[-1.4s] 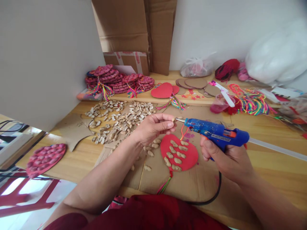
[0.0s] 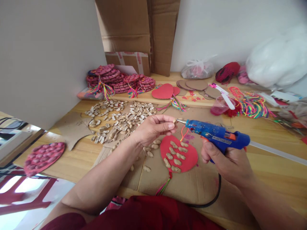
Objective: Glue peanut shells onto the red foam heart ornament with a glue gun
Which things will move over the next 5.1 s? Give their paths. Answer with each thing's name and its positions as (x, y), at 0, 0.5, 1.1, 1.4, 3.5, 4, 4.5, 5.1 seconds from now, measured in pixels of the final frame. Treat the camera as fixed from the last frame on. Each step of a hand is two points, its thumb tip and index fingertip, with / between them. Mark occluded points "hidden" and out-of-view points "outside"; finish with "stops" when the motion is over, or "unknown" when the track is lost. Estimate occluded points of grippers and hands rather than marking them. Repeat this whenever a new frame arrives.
blue hot glue gun: (218, 134) (218, 134) (218, 134) (218, 133) hidden hidden (218, 126) (216, 127)
peanut shell half: (176, 121) (176, 121) (176, 121) (175, 121) hidden hidden (212, 141) (176, 119)

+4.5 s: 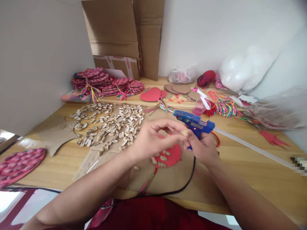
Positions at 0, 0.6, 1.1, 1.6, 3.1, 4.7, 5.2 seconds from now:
peanut shell half: (186, 134) (161, 118) (159, 118) (159, 119) (160, 118) (155, 117) (155, 116)
left hand: (189, 137)/(187, 133) (161, 120)/(159, 120) (160, 119)/(159, 120) (160, 120)/(159, 121) (160, 120)/(159, 121) (156, 118)/(154, 120) (155, 117)/(154, 120)
right hand: (187, 128)/(184, 132) (184, 129)/(181, 132) (184, 134)/(181, 137) stops

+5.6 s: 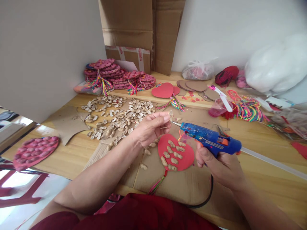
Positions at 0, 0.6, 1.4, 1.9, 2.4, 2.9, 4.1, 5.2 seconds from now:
blue hot glue gun: hidden (210, 139) (205, 127) (202, 127) (202, 127) stops
peanut shell half: (171, 116) (171, 115) (177, 136) (177, 139) (176, 140) (175, 141) stops
left hand: (172, 116)/(168, 120) (172, 117)/(167, 122) (175, 136)/(176, 137) (177, 138)/(176, 141) (178, 139)/(173, 141) (174, 138)/(173, 141) (171, 138)/(175, 140) (171, 139)/(175, 141)

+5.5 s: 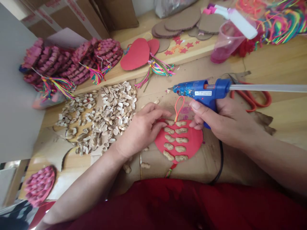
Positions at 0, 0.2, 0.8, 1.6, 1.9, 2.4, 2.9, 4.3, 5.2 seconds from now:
blue hot glue gun: (201, 92) (202, 92) (201, 93) (203, 92) (204, 87) (205, 84) (210, 81) (246, 98) (249, 102)
peanut shell half: (170, 122) (172, 122) (171, 123) (171, 122) hidden hidden hidden (167, 128) (167, 128)
left hand: (162, 122)/(172, 116) (166, 121)/(173, 120) (167, 119)/(172, 122) (164, 119)/(174, 116) (171, 119)/(177, 119) (178, 116)/(177, 118) (180, 118)/(183, 116) (152, 112)/(154, 99) (153, 115)/(149, 108)
right hand: (190, 102)/(191, 113) (189, 101)/(191, 114) (189, 103)/(192, 115) (185, 100)/(196, 110) (186, 98)/(194, 104) (191, 93)/(196, 102) (193, 90)/(198, 98) (222, 121)/(209, 127) (223, 124)/(206, 124)

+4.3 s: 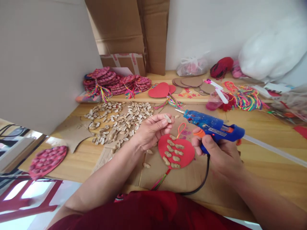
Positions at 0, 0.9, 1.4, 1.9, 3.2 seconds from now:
left hand: (171, 121)/(170, 118) (170, 124)/(165, 122) (170, 124)/(167, 124) stops

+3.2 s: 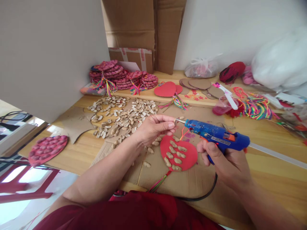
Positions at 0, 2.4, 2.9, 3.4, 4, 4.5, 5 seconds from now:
blue hot glue gun: (217, 135) hidden hidden (214, 137) (210, 132) (206, 126) (202, 127)
peanut shell half: (175, 121) (170, 117) (171, 117) (170, 117) (169, 117) (185, 142) hidden
left hand: (177, 125)/(175, 123) (171, 119)/(171, 119) (171, 120)/(171, 119) (171, 120)/(171, 119) (170, 119)/(169, 118) (186, 144)/(185, 141) (180, 143)/(183, 143)

